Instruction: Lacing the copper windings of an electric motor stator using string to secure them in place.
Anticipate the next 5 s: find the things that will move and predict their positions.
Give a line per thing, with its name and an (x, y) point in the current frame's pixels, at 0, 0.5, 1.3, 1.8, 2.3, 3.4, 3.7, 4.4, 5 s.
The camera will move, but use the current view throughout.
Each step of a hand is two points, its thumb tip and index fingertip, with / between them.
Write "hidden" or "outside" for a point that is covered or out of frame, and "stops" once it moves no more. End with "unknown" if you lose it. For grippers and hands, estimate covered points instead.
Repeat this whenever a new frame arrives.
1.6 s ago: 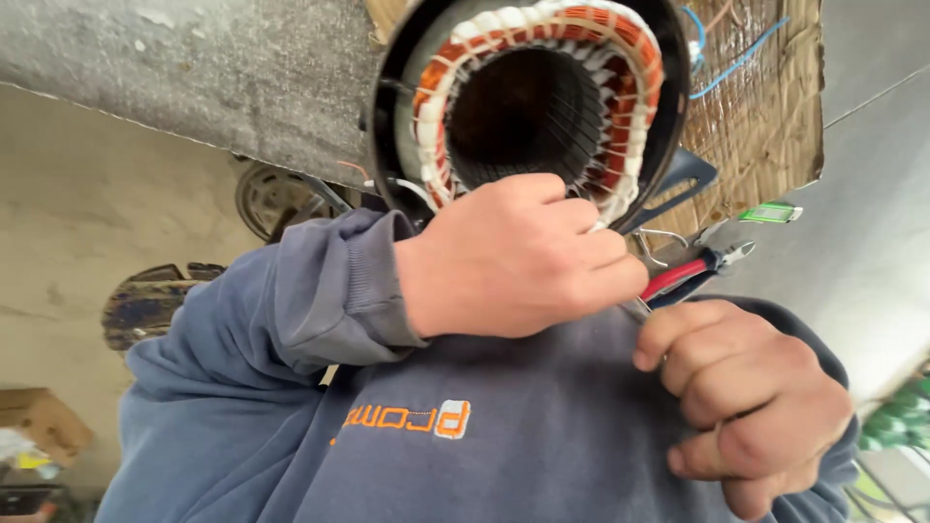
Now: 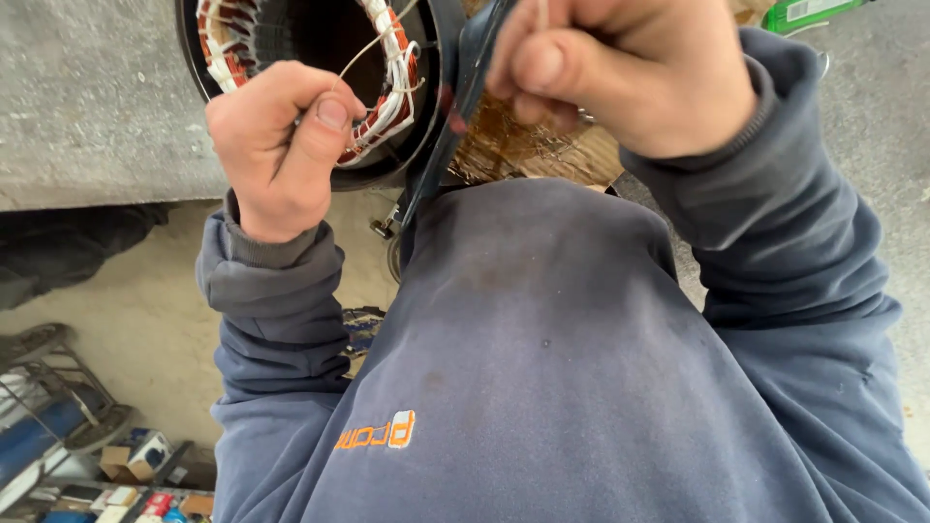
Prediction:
thin white lacing string: (360, 54) (349, 56) (363, 97) (361, 97) (352, 88) (391, 81) (418, 107) (378, 65) hidden
left hand: (337, 90)/(346, 112) (334, 105)/(345, 124) (361, 135)/(357, 140) (360, 135)/(355, 142) (359, 130)/(354, 135) (342, 124)/(325, 119) (376, 154)/(353, 141) (432, 171)/(445, 145) (431, 164)/(426, 163)

